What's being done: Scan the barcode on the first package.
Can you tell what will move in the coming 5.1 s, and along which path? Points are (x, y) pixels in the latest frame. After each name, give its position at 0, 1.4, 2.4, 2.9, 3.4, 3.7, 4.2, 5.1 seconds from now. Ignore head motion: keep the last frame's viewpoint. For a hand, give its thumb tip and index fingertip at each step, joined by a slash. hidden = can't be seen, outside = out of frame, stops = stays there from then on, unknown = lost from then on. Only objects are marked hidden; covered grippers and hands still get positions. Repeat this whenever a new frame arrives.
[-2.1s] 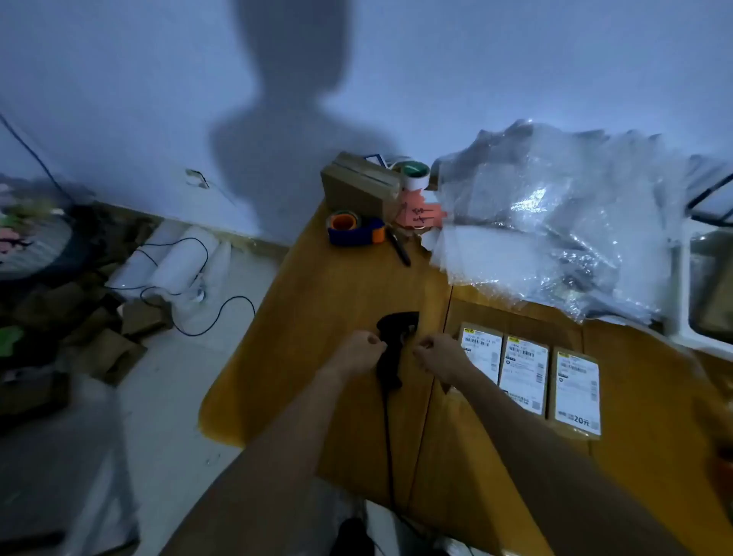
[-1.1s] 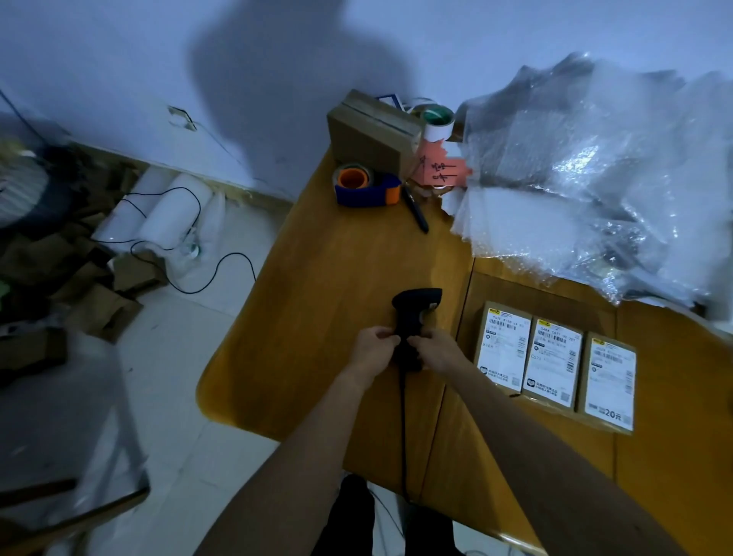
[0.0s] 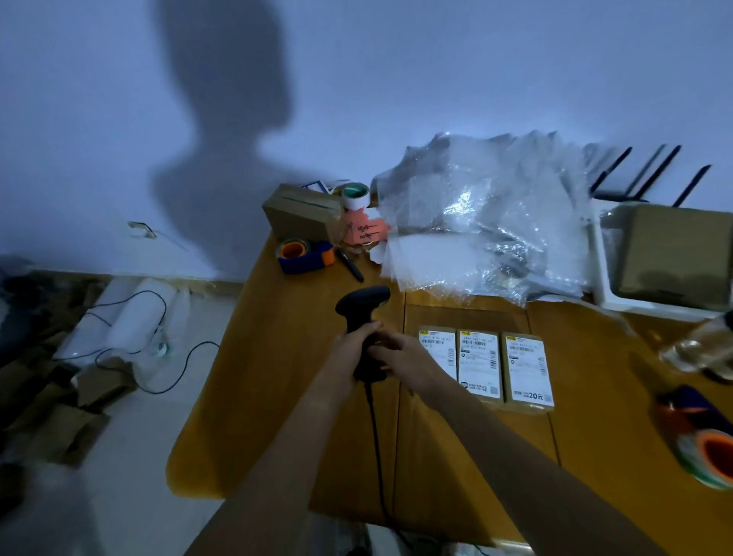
black barcode scanner: (361, 320) (382, 354) (363, 375) (357, 369) (368, 360) (391, 343) (409, 317) (422, 308)
small labeled cardboard package: (439, 353) (439, 353) (411, 375) (406, 367) (414, 354) (442, 340) (483, 324) (500, 306)
left hand: (381, 326)/(384, 332) (401, 361)/(397, 363) (381, 382)/(382, 387) (377, 377)/(373, 380) (397, 370)/(390, 376) (416, 353)/(411, 357) (432, 320)/(427, 336) (449, 322)/(433, 334)
right hand: (373, 347)/(364, 335) (452, 373)/(455, 365) (417, 396)/(419, 388) (414, 388)/(426, 380) (416, 384)/(431, 370) (429, 360)/(430, 356) (465, 344)/(481, 320) (482, 324)/(496, 304)

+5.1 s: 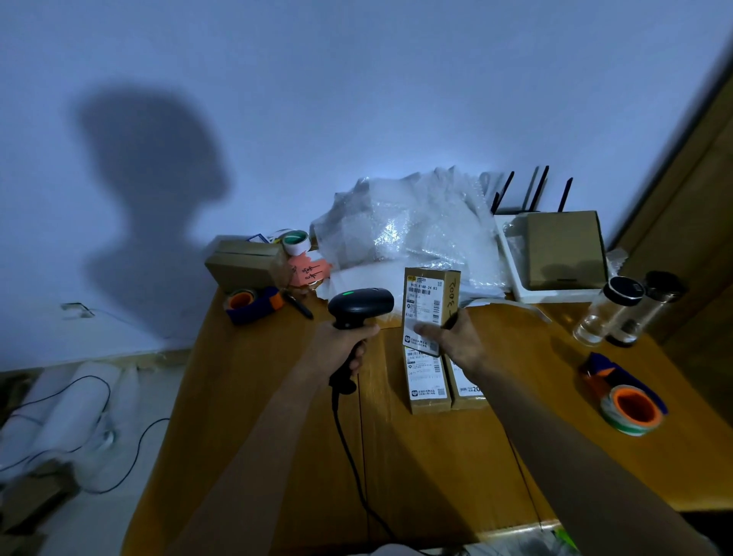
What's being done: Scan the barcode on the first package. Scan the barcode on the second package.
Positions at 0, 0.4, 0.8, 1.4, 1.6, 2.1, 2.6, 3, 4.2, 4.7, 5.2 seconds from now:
black barcode scanner: (354, 321) (351, 320) (348, 319) (328, 336) (316, 346) (303, 367) (304, 378) (313, 376) (323, 379) (342, 371) (352, 365)
small labeled cardboard package: (427, 312) (424, 313) (422, 316) (399, 333) (387, 351) (368, 385) (372, 382) (378, 380) stops
left hand: (380, 330)/(368, 343) (376, 332)/(364, 344) (375, 329)/(363, 342) (353, 344)/(347, 355) (342, 351)/(336, 362) (329, 370)/(322, 383) (328, 381)/(323, 394) (338, 381)/(333, 392) (347, 383)/(340, 395) (365, 378)/(361, 389) (375, 373)/(373, 382)
right hand: (414, 329)/(423, 311) (410, 331)/(422, 312) (406, 333)/(417, 315) (391, 339)/(410, 341) (383, 359)/(403, 356) (368, 407)/(386, 400) (369, 401)/(381, 404) (377, 400)/(382, 410) (387, 398)/(390, 414) (403, 395)/(408, 415) (418, 385)/(448, 364)

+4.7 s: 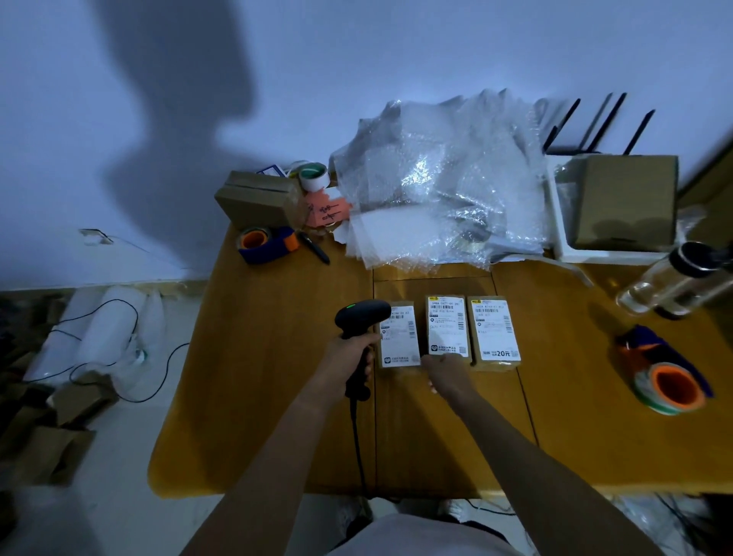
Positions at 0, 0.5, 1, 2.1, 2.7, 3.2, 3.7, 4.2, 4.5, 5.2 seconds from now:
black barcode scanner: (359, 330) (369, 325) (364, 329) (359, 334) (373, 326) (389, 291) (393, 266) (391, 274) stops
small labeled cardboard package: (448, 328) (449, 326) (446, 327) (439, 328) (445, 323) (473, 285) (488, 257) (474, 272) stops
left hand: (382, 339)/(378, 350) (394, 334)/(391, 345) (389, 339)/(382, 351) (383, 345)/(375, 358) (397, 338)/(389, 349) (418, 305)/(410, 317) (426, 280)/(415, 293) (423, 290)/(412, 304) (422, 298)/(408, 315) (424, 295)/(405, 316)
right hand: (421, 355)/(424, 374) (438, 345)/(472, 325) (434, 348)/(465, 333) (421, 352)/(464, 341) (445, 348)/(451, 342) (464, 310)/(474, 301) (476, 275)/(478, 268) (460, 290)/(469, 274) (461, 286)/(470, 271) (462, 284)/(470, 268)

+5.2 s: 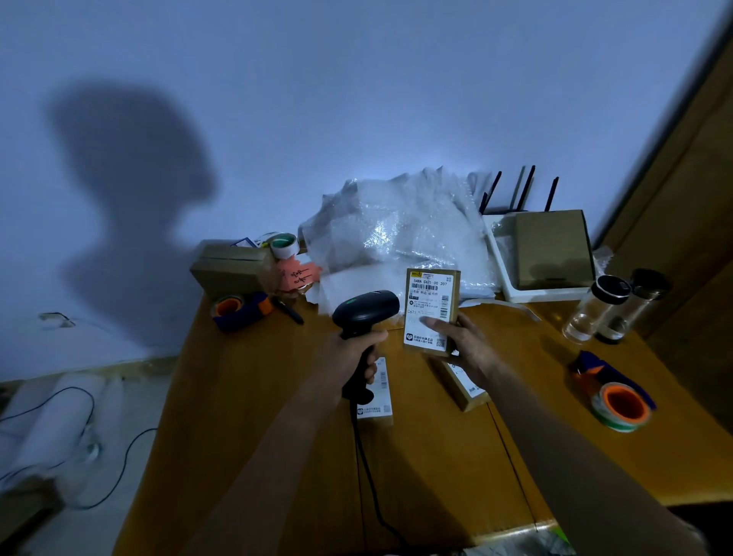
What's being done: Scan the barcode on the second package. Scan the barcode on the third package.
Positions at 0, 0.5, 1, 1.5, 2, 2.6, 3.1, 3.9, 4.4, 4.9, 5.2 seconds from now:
black barcode scanner: (361, 324) (359, 326) (346, 345) (337, 368) (332, 374) (333, 372) (340, 369) (364, 346) (381, 353) (386, 354) (388, 354)
small labeled cardboard package: (431, 310) (428, 312) (412, 350) (415, 380) (411, 384) stops
left hand: (390, 337)/(374, 356) (386, 338)/(372, 356) (373, 355)/(360, 375) (363, 377)/(355, 391) (358, 383)/(352, 398) (360, 380)/(351, 394) (365, 378)/(360, 387) (393, 357)/(381, 369) (406, 366)/(400, 374) (412, 367)/(405, 376) (412, 367)/(407, 375)
right hand: (423, 325)/(429, 312) (421, 327)/(428, 315) (411, 367)/(412, 363) (417, 397)/(418, 400) (415, 394)/(426, 402) (413, 396)/(427, 394) (413, 400)/(427, 396) (430, 379)/(440, 372) (466, 388)/(475, 363) (465, 393)/(494, 375) (461, 398)/(489, 376)

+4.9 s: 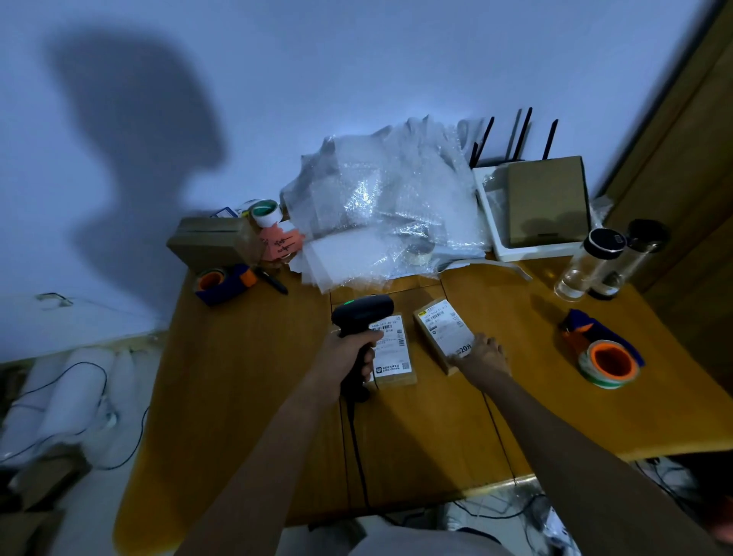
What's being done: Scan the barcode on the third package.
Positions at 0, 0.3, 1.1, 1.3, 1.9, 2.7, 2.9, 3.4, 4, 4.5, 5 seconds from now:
black barcode scanner: (357, 326) (359, 325) (346, 328) (341, 327) (312, 293) (307, 301) (306, 298) (307, 295) (305, 298) (315, 304) (320, 321)
small cardboard package with '20' on label: (446, 332) (442, 333) (443, 336) (449, 308) (412, 269) (398, 271) (397, 274) (401, 272) (401, 273) (408, 282) (437, 315)
left hand: (385, 337)/(376, 347) (385, 337)/(379, 345) (374, 340)/(367, 350) (368, 339)/(359, 349) (346, 303)/(331, 325) (344, 312)/(331, 331) (343, 310)/(331, 328) (342, 304)/(338, 322) (343, 309)/(325, 333) (350, 316)/(333, 336) (350, 330)/(339, 342)
right hand: (448, 358)/(479, 337) (444, 363)/(474, 339) (437, 347)/(449, 358) (441, 326)/(450, 330) (395, 294)/(406, 280) (382, 294)/(400, 271) (382, 295)/(399, 273) (384, 294)/(401, 272) (387, 293)/(400, 272) (393, 301)/(408, 289) (431, 327)/(444, 327)

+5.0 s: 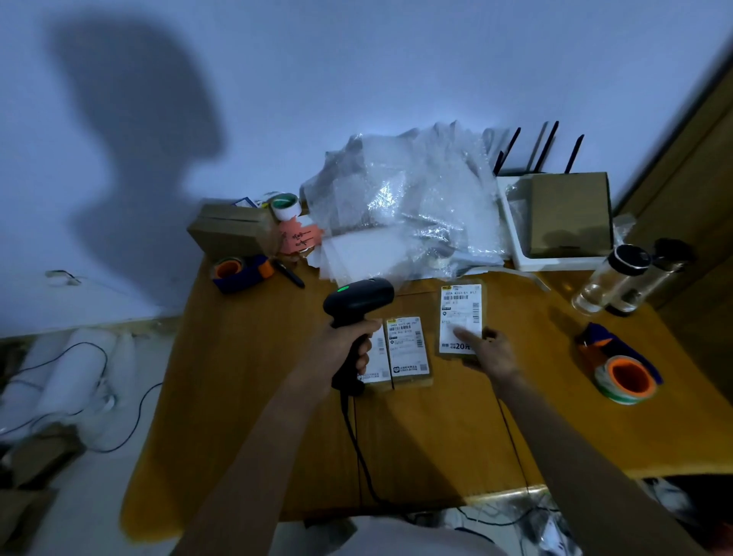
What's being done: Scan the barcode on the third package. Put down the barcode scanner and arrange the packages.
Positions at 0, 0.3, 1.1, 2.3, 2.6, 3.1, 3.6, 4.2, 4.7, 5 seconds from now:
black barcode scanner: (353, 315) (349, 321) (347, 330) (316, 313) (308, 310) (307, 321) (312, 343) (307, 350) stops
small cardboard package with '20' on label: (460, 319) (461, 337) (453, 344) stops
left hand: (382, 326)/(371, 337) (378, 331)/(368, 341) (377, 337)/(367, 352) (332, 315)/(335, 327) (320, 313)/(327, 314) (312, 325)/(317, 330) (307, 365)/(308, 355) (302, 358)/(305, 359) (307, 359)/(310, 352) (308, 359)/(310, 351)
right hand: (454, 330)/(466, 331) (459, 347)/(472, 353) (453, 351)/(466, 355) (404, 315)/(406, 318) (342, 328)/(337, 340) (314, 357)/(320, 348) (316, 374)/(325, 353) (310, 382)/(318, 369) (307, 376)/(313, 365) (303, 375)/(312, 370)

